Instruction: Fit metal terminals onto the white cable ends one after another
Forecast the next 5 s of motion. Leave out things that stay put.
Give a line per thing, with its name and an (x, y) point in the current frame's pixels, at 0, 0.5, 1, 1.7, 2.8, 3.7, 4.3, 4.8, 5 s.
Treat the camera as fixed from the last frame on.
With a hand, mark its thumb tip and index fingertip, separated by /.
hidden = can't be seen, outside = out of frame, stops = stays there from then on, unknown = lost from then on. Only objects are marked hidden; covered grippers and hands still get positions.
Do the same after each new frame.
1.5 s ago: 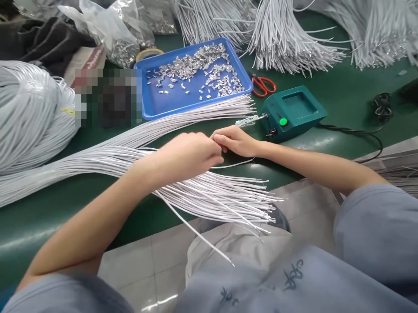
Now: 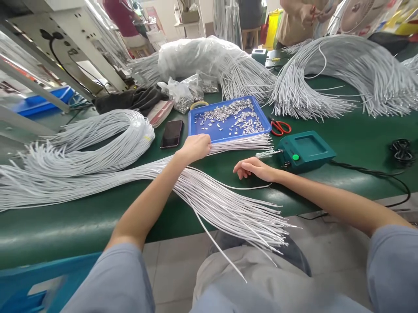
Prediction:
white cable: (212, 146) (264, 192) (235, 168) (241, 168) stops
left hand: (207, 145)/(206, 149) (268, 198)/(266, 199) (240, 149)/(242, 148) (249, 157)/(249, 159) (252, 162)/(248, 162) (254, 163)/(251, 160) (251, 158)/(248, 157) (251, 157)/(250, 162) (252, 158)/(251, 162)

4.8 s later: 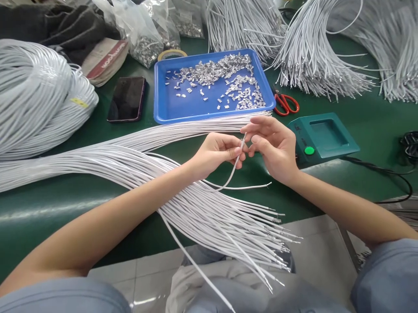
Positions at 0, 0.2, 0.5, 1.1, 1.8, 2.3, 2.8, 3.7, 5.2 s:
left hand: (252, 152)/(247, 156) (254, 154)/(249, 157) (253, 155)/(250, 157) (252, 157)/(252, 156) (251, 153)/(250, 157) (251, 152)/(250, 155) (252, 154)/(248, 156) (248, 151)/(245, 156) (239, 143)/(242, 148)
right hand: (250, 137)/(249, 123) (247, 139)/(248, 122) (246, 141)/(250, 125) (248, 141)/(244, 116) (252, 140)/(243, 131) (256, 137)/(246, 136) (247, 139)/(247, 148) (246, 144)/(253, 155) (243, 142)/(245, 149)

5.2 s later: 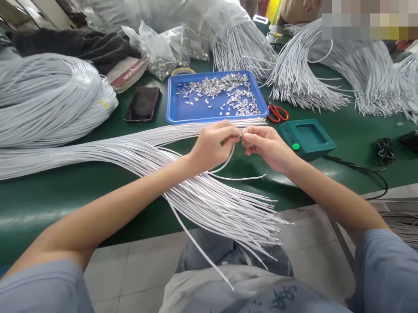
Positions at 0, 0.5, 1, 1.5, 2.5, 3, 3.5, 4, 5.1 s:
white cable: (230, 158) (235, 165) (238, 166) (237, 166) (250, 171) (245, 187) stops
white cable: hidden hidden hidden hidden hidden hidden hidden (211, 135) (266, 200)
left hand: (238, 138)/(241, 142) (241, 151)/(244, 139) (245, 151)/(244, 141) (244, 151)/(243, 142) (244, 176)/(247, 180) (229, 146)/(221, 150) (200, 138)/(204, 145) (209, 139)/(201, 145) (273, 195)/(254, 205)
right hand: (241, 135)/(243, 142) (266, 142)/(262, 140) (268, 143)/(269, 142) (259, 145)/(261, 147) (264, 126)/(254, 129) (231, 161)/(230, 164) (230, 164)/(223, 169) (230, 164)/(222, 169) (230, 167)/(227, 172)

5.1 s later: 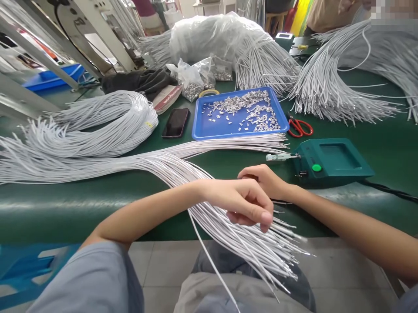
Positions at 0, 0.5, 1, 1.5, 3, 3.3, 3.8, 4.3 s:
white cable: (276, 226) (244, 175) (248, 178) stops
left hand: (282, 223)/(264, 228) (257, 159)/(257, 154) (261, 168)/(258, 162) (261, 167)/(258, 162) (264, 169)/(258, 166) (265, 170)/(258, 167) (264, 167)/(257, 165) (262, 163)/(258, 164)
right hand: (246, 182)/(243, 186) (265, 155)/(267, 139) (257, 158)/(257, 146) (260, 152)/(260, 153) (261, 155)/(262, 141) (260, 155)/(261, 142) (261, 153)/(260, 143) (259, 155)/(259, 148)

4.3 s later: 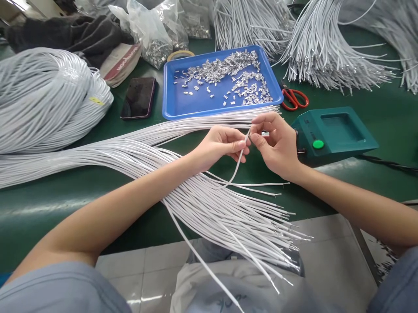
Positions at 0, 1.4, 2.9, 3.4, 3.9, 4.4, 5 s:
white cable: (238, 165) (236, 167) (238, 166) (235, 167) (238, 184) (218, 177) (233, 164)
left hand: (255, 144)/(249, 147) (258, 150)/(245, 148) (258, 145)/(250, 148) (257, 149)/(246, 146) (254, 172)/(255, 157) (245, 145)/(248, 150) (256, 140)/(248, 146)
right hand: (250, 134)/(250, 126) (248, 137)/(246, 136) (257, 134)/(252, 125) (247, 142)/(254, 128) (176, 128)/(166, 128) (251, 150)/(252, 145) (250, 131)/(243, 133)

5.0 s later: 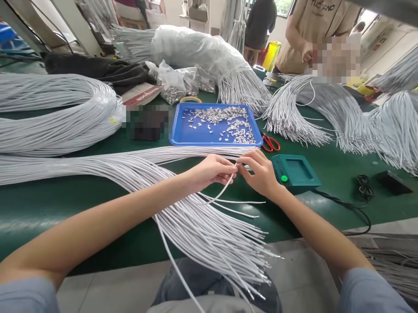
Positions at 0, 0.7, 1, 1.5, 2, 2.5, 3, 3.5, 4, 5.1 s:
white cable: (225, 187) (227, 190) (228, 186) (232, 188) (232, 190) (233, 193) (232, 192) (232, 193) (244, 213) (243, 205)
left hand: (244, 170)/(238, 174) (236, 170)/(242, 166) (235, 172)/(240, 162) (238, 175)/(238, 166) (238, 176)/(237, 168) (241, 178)/(239, 169) (239, 177)/(237, 168) (242, 179)/(239, 178) (238, 213)/(242, 222) (200, 152)/(198, 155)
right hand: (240, 163)/(235, 164) (241, 165)/(242, 166) (259, 169)/(255, 168) (257, 172)/(262, 173) (249, 173)/(253, 173) (248, 171)/(249, 163) (261, 158)/(257, 157) (290, 148)/(281, 154) (228, 168)/(225, 174) (231, 169)/(227, 176)

